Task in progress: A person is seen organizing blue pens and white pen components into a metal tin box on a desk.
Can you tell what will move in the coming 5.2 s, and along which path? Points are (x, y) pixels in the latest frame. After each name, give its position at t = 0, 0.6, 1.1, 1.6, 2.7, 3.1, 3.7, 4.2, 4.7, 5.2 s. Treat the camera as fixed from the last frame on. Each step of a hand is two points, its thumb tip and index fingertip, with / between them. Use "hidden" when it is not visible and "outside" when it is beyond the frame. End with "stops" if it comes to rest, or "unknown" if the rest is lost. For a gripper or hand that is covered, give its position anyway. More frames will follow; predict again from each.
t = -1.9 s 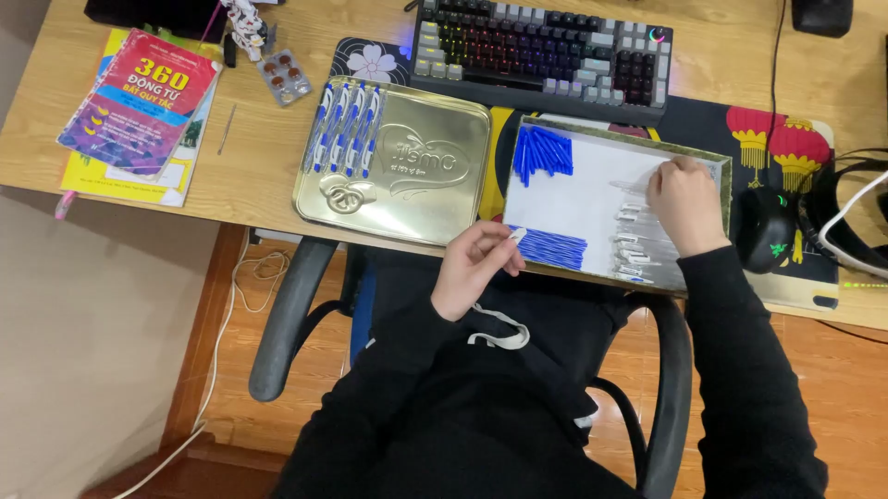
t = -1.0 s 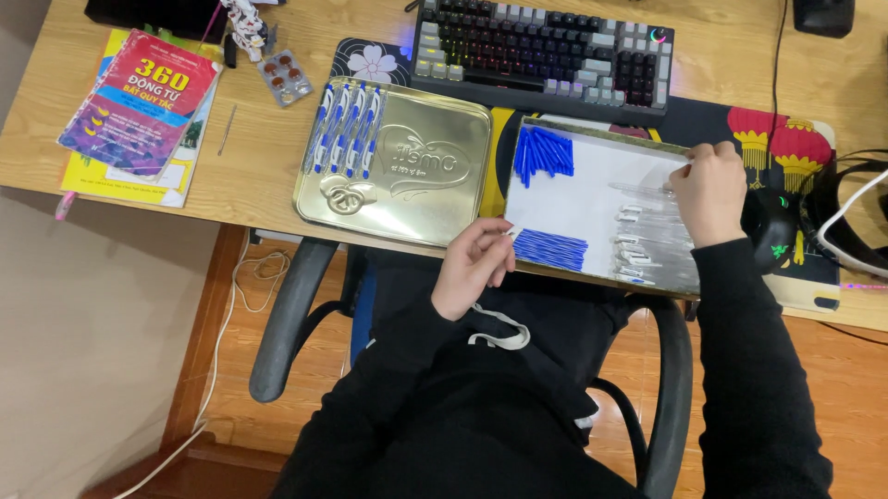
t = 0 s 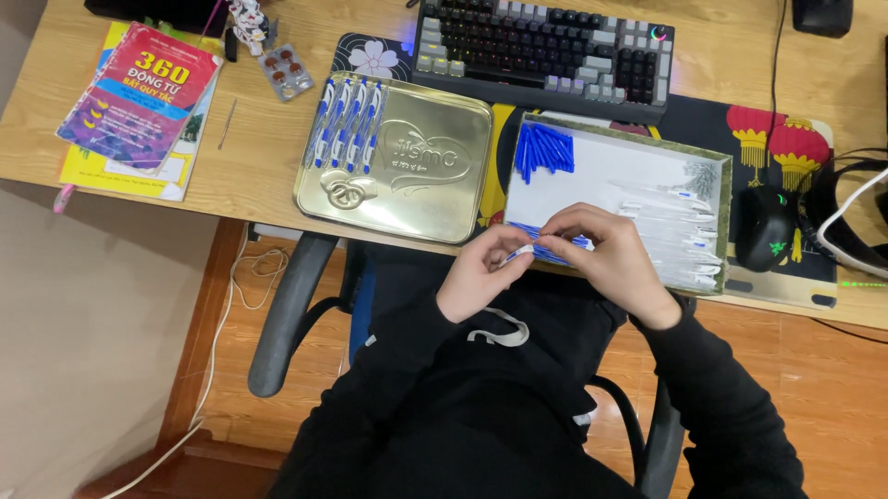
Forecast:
clear and white pen barrel: (516, 254) (516, 252) (512, 244) (511, 242) (493, 242) (499, 240) (496, 237) (489, 231) (480, 237) (488, 242)
thin blue ink refill: hidden hidden hidden (543, 234) (539, 238) (520, 236) hidden hidden hidden hidden
blue pen plunger: hidden hidden hidden hidden hidden hidden hidden (546, 155) (515, 229) (522, 233)
left hand: (530, 257)/(530, 239) (532, 255)/(531, 233) (526, 247)/(524, 233) (521, 245)/(524, 231) (513, 242)/(513, 232) (517, 245)/(518, 231) (513, 241)/(517, 227) (506, 234)/(508, 217) (504, 231)/(511, 216) (510, 238)/(514, 230)
right hand: (543, 243)/(539, 233) (533, 247)/(532, 240) (548, 226)/(547, 214) (543, 238)/(543, 232) (563, 237)/(554, 237) (546, 202)/(528, 198) (558, 154)/(562, 143) (548, 166)/(548, 150) (521, 237)/(516, 228) (524, 238)/(520, 227)

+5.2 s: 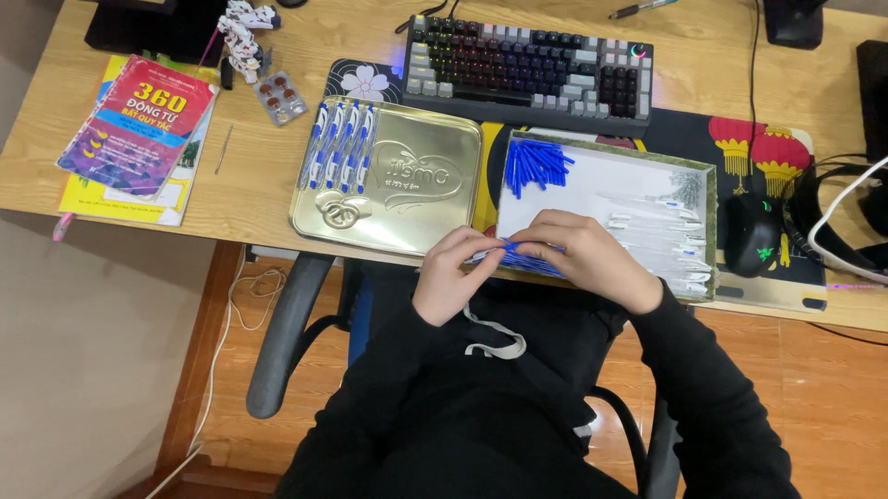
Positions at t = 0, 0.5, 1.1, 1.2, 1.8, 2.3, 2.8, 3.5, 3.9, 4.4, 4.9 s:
clear and white pen barrel: (479, 256) (476, 252) (478, 263) (477, 261) (482, 254) (461, 264) (485, 264) (481, 270) stops
blue pen plunger: (512, 247) (514, 239) (506, 247) (504, 247) (478, 238) (458, 229) (462, 222) (451, 229) (463, 237) (461, 238) (457, 232)
black computer mouse: (751, 234) (751, 234) (751, 234) (751, 234) (751, 234) (751, 234) (767, 216) (764, 218) stops
left hand: (501, 252)/(504, 244) (498, 248)/(501, 240) (506, 256)/(507, 245) (504, 255)/(507, 245) (504, 253)/(502, 246) (455, 218)/(464, 257) (460, 214)/(468, 250) (450, 216)/(463, 258) (465, 224)/(468, 254) (466, 229)/(466, 256) (455, 218)/(465, 255)
right hand: (514, 252)/(509, 241) (528, 243)/(513, 231) (515, 255)/(500, 250) (512, 257)/(496, 249) (514, 261)/(493, 238) (695, 188)/(690, 168) (769, 203)/(787, 192) (764, 208)/(785, 201) stops

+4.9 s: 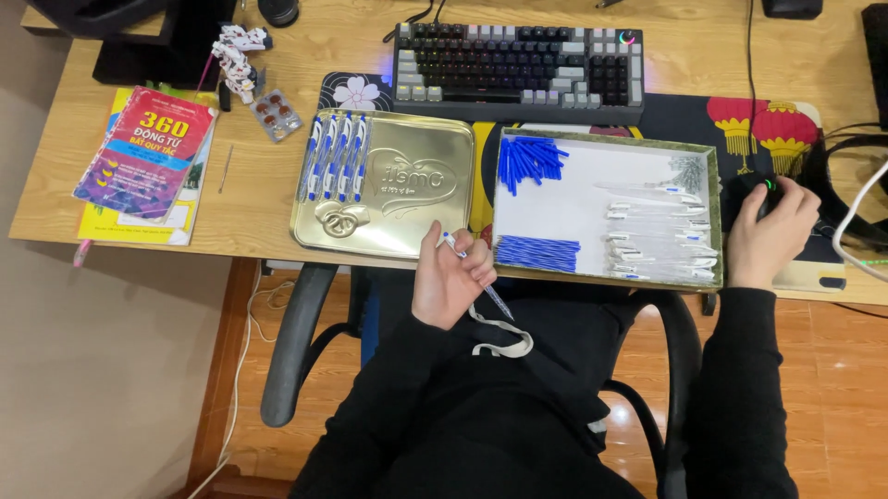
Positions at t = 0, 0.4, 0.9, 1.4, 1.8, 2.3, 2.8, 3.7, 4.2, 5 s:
clear and white pen barrel: (476, 274) (476, 278) (468, 271) (420, 198) (419, 175) (406, 156) (374, 140) (373, 139) (372, 140) (365, 158)
blue pen plunger: (445, 236) (447, 234) (449, 231) (439, 171) (437, 163) (411, 137) (373, 122) stops
black computer mouse: (758, 197) (752, 193) (751, 198) (750, 198) (752, 200) (750, 198) (753, 199) (755, 216) stops
clear and white pen barrel: hidden hidden hidden hidden hidden hidden hidden hidden (646, 228) (526, 245)
left hand: (442, 222)/(455, 258) (455, 233)/(458, 260) (456, 237)/(471, 247) (425, 204)/(428, 172) (416, 179)/(419, 171) (409, 171)/(409, 164) (382, 157)/(381, 151) (376, 159)/(378, 148) (379, 164)/(377, 143) (519, 272)/(528, 238)
right hand: (765, 189)/(779, 182) (762, 185)/(772, 180) (759, 190)/(774, 184) (764, 190)/(775, 182) (763, 191)/(778, 184) (764, 190)/(778, 182) (764, 190)/(780, 183) (650, 245)/(652, 222) (656, 235)/(652, 224) (544, 234)/(550, 226)

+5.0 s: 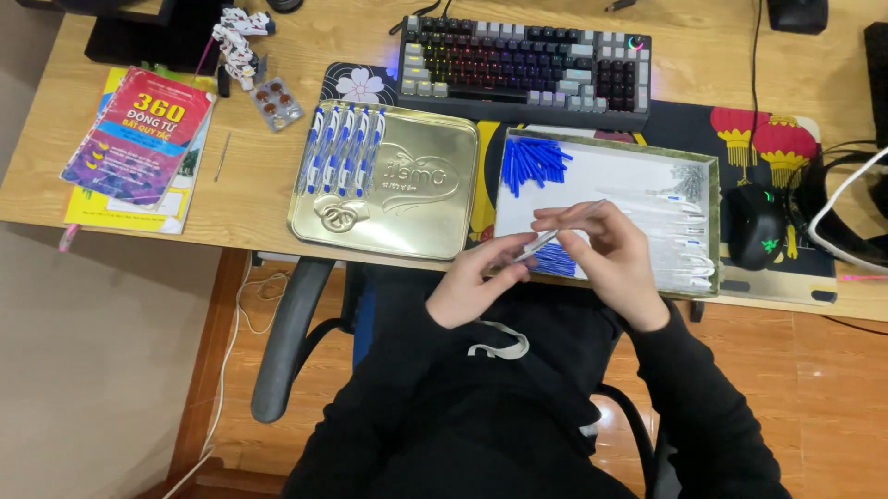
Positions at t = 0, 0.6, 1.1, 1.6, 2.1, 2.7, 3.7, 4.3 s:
clear and white pen barrel: (536, 245) (400, 210) (441, 218) (480, 240) (476, 235) (497, 244) (511, 267) (536, 291)
left hand: (526, 272)/(536, 238) (416, 207)/(414, 197) (450, 225)/(453, 214) (489, 250)/(492, 237) (484, 244)/(491, 237) (504, 244)/(515, 235) (519, 272)/(526, 258) (546, 298)/(554, 285)
right hand: (557, 235)/(562, 227) (586, 173)/(580, 161) (654, 167)/(659, 175) (678, 170)/(682, 175) (668, 175)/(678, 174) (606, 198)/(611, 186) (710, 182)/(711, 162) (742, 221)/(772, 196)

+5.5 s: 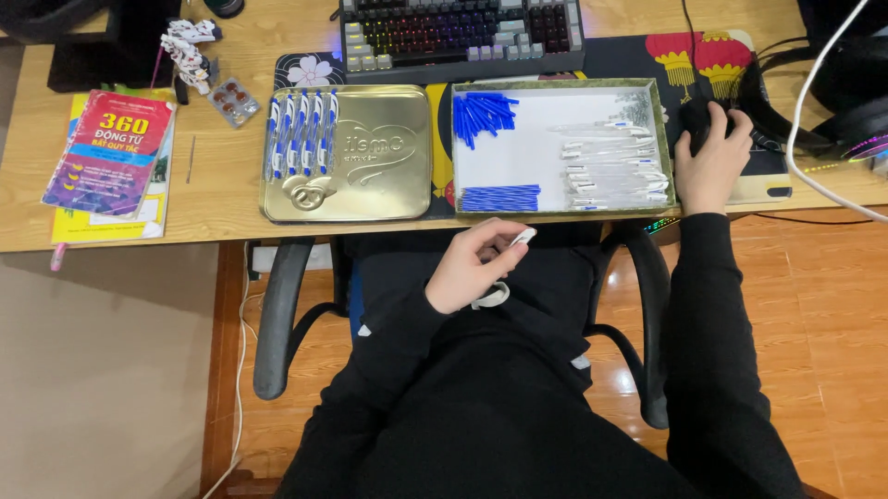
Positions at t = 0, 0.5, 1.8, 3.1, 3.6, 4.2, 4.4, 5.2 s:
clear and white pen barrel: (518, 241) (519, 241) (517, 250) (470, 214) (449, 206) (461, 213) (463, 209) (446, 199)
thin blue ink refill: hidden hidden hidden (499, 204) (490, 169) hidden hidden hidden
blue pen plunger: hidden hidden hidden hidden hidden hidden (482, 124) (474, 195)
left hand: (524, 248)/(530, 232) (527, 247)/(532, 234) (524, 253)/(533, 238) (482, 214)/(483, 203) (467, 200)/(470, 192) (482, 207)/(483, 195) (482, 207)/(485, 194) (458, 195)/(468, 183)
right hand: (689, 135)/(712, 107) (691, 132)/(713, 106) (481, 199)/(486, 196) (487, 210)/(483, 207) (478, 143)/(480, 130) (473, 137)/(480, 124) (482, 136)/(486, 127) (492, 197)/(475, 189)

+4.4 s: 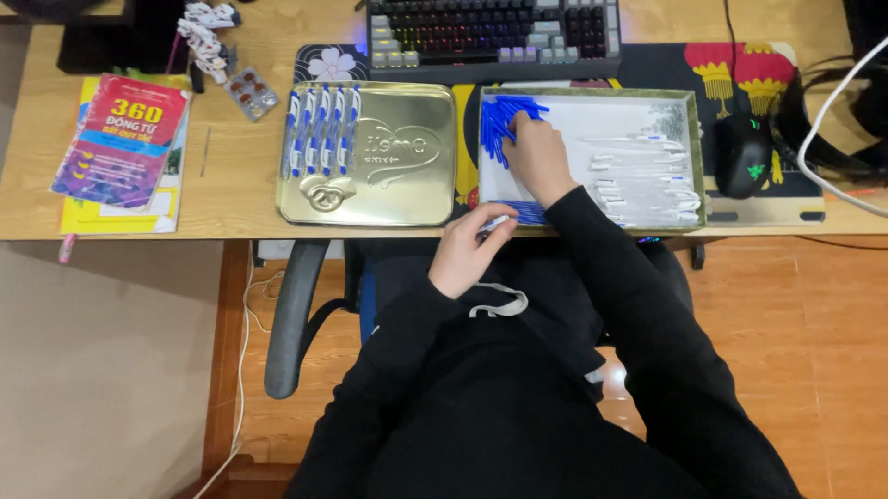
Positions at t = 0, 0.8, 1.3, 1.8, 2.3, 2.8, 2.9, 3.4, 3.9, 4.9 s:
clear and white pen barrel: (494, 223) (477, 212) (510, 236) (504, 236) (507, 241) (502, 237) (501, 235) (489, 233) (483, 233) (492, 243)
blue pen plunger: (511, 128) (508, 211) (537, 230) (536, 225) (533, 232) (521, 226) (520, 226) hidden hidden (498, 219)
left hand: (514, 222)/(518, 210) (489, 208)/(501, 196) (528, 236)/(536, 225) (524, 233)/(530, 219) (530, 238)/(532, 226) (523, 230)/(523, 223) (522, 230)/(525, 223) (513, 223)/(518, 218) (505, 223)/(509, 224) (496, 222)/(518, 232)
right hand: (510, 141)/(514, 131) (527, 215)/(509, 204) (553, 230)/(535, 221) (551, 230)/(542, 221) (542, 229)/(530, 221) (538, 241)/(514, 211) (537, 242)/(514, 211) (534, 254)/(504, 210) (551, 230)/(530, 199) (537, 237)/(517, 211)

